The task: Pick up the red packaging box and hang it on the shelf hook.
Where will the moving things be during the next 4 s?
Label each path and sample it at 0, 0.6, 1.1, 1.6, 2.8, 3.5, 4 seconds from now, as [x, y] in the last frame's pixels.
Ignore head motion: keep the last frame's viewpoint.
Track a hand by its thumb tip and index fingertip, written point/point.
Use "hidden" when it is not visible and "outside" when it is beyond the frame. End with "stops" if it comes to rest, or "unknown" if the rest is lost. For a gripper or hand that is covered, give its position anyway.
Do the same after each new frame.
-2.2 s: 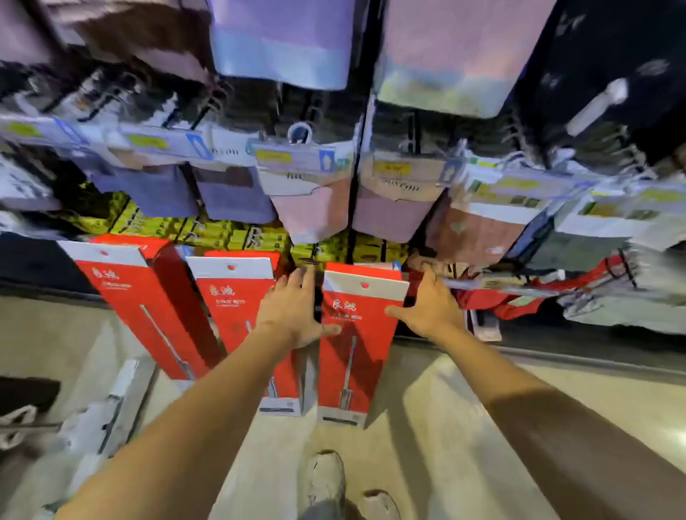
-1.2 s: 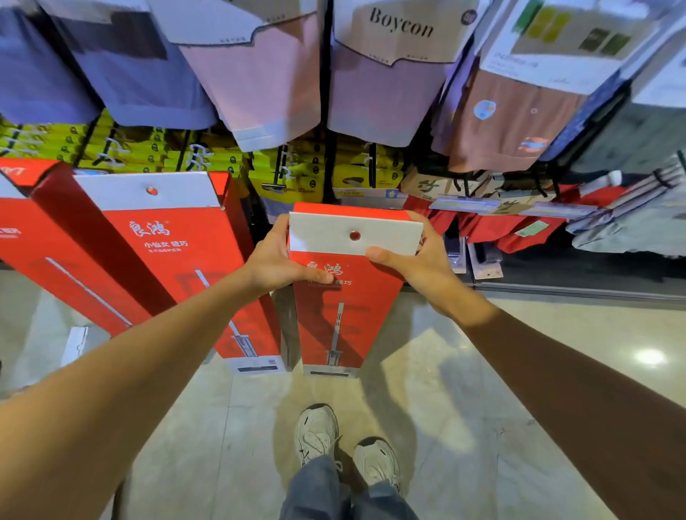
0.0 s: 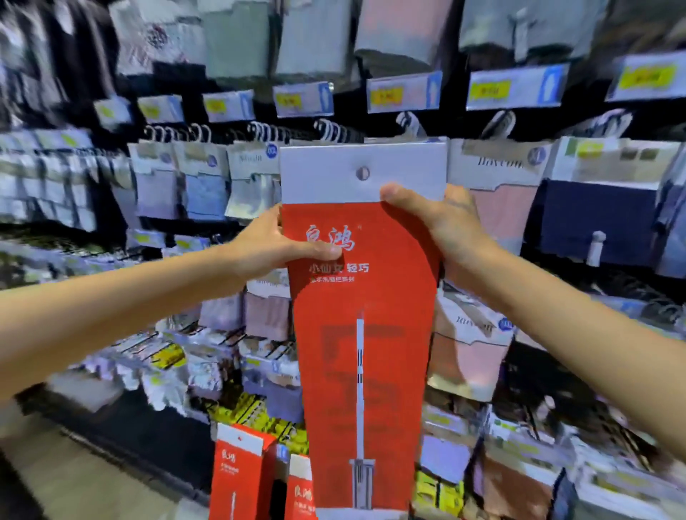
red mop packaging box: [360, 343] [278, 380] hidden hidden hidden hidden hidden
left hand: [340, 254]/[334, 218] [204, 225]/[90, 164] unknown
right hand: [373, 196]/[388, 206] [208, 84]/[229, 114] unknown

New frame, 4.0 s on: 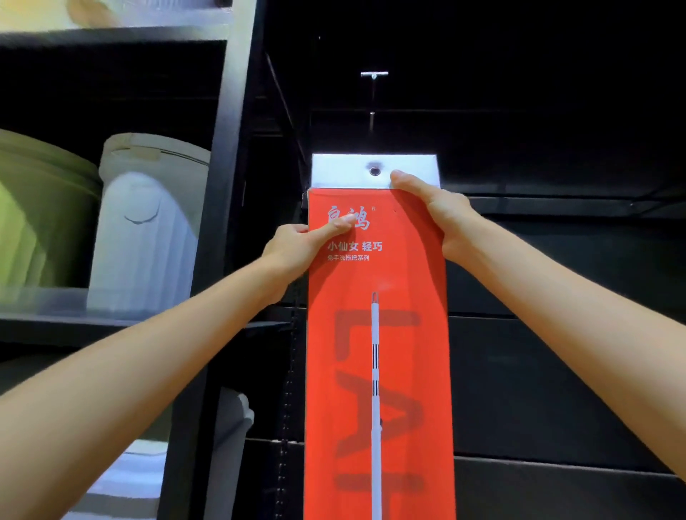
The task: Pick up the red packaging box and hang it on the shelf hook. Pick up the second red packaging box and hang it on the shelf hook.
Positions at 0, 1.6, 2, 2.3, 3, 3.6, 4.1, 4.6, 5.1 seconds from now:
red mop packaging box: [375, 359] [369, 284] [367, 291] [368, 294] [361, 298] [364, 305] [366, 341] [366, 341] hidden
left hand: [362, 218]/[344, 240] [362, 171]/[340, 197] [357, 203]/[345, 222] [359, 214]/[347, 232] [358, 224]/[342, 238] [364, 231]/[331, 224] [377, 405]/[345, 360] unknown
right hand: [384, 177]/[394, 199] [380, 152]/[388, 171] [376, 185]/[380, 198] [371, 194]/[378, 206] [369, 204]/[384, 220] [372, 233]/[400, 239] [395, 415]/[418, 364] unknown

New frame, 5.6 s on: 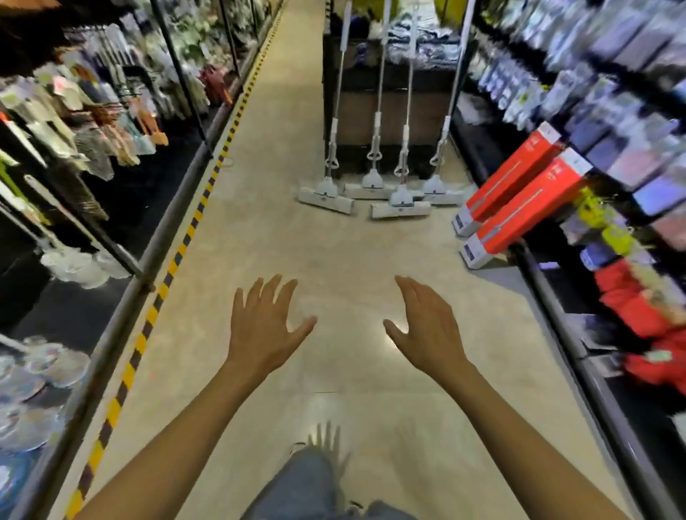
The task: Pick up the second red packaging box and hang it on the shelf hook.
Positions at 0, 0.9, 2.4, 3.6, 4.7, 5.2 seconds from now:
red mop packaging box: [522, 211] [522, 211] [522, 211] [573, 125] outside [519, 16]
left hand: [315, 313]/[293, 279] [460, 145]/[453, 139] [554, 171]/[556, 168] [596, 81]/[609, 87] outside unknown
right hand: [385, 322]/[400, 280] [502, 185]/[524, 173] [568, 174]/[592, 186] [627, 62]/[640, 81] outside unknown

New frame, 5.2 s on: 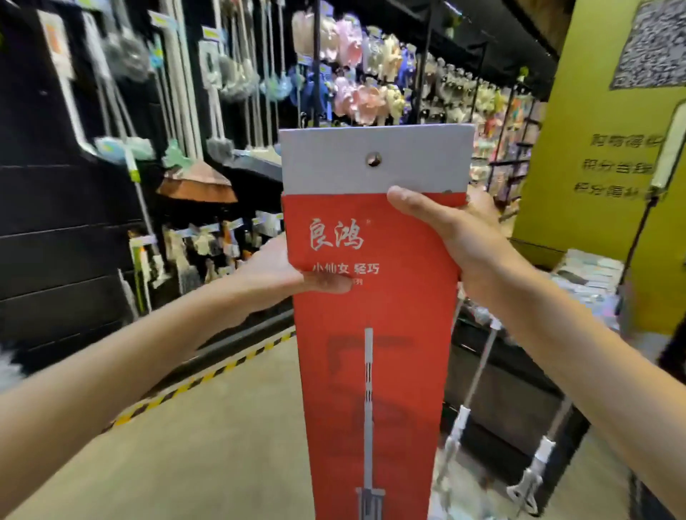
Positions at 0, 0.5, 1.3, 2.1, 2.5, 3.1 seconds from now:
red mop packaging box: [293, 399] outside outside outside outside outside

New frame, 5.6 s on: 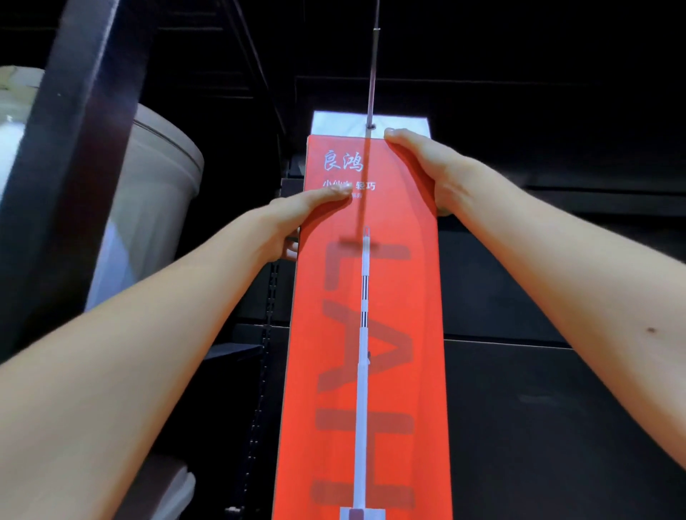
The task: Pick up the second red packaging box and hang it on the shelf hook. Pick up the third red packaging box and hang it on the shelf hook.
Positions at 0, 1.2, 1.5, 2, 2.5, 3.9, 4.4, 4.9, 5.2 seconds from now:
red mop packaging box: [364, 311] [358, 317] [364, 330] [359, 390] [359, 390] hidden hidden hidden hidden
left hand: [349, 194]/[337, 217] [350, 220]/[321, 236] [353, 227]/[317, 224] [333, 407]/[286, 327] outside unknown
right hand: [380, 136]/[387, 167] [376, 171]/[398, 206] [384, 209]/[408, 226] [364, 394]/[417, 320] outside unknown

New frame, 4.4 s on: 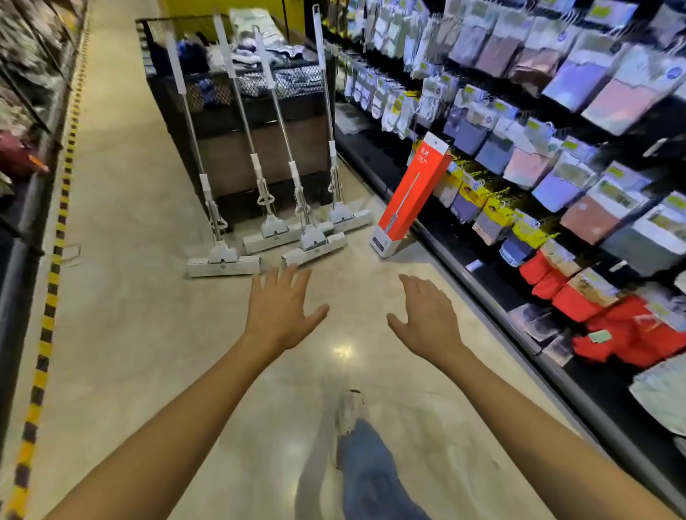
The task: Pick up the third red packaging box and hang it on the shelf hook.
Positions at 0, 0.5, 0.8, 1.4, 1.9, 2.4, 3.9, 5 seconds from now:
red mop packaging box: [411, 196] [411, 196] [411, 196] [411, 196] [411, 196] [417, 194] [431, 14] outside
left hand: [327, 302]/[307, 265] [345, 165]/[335, 144] [359, 130]/[353, 117] [402, 104]/[405, 92] [414, 156]/[419, 144] [418, 166]/[423, 167] outside outside
right hand: [388, 312]/[404, 274] [391, 185]/[402, 169] [396, 150]/[411, 136] [427, 119]/[440, 119] [431, 152]/[450, 158] [434, 156]/[447, 169] outside outside

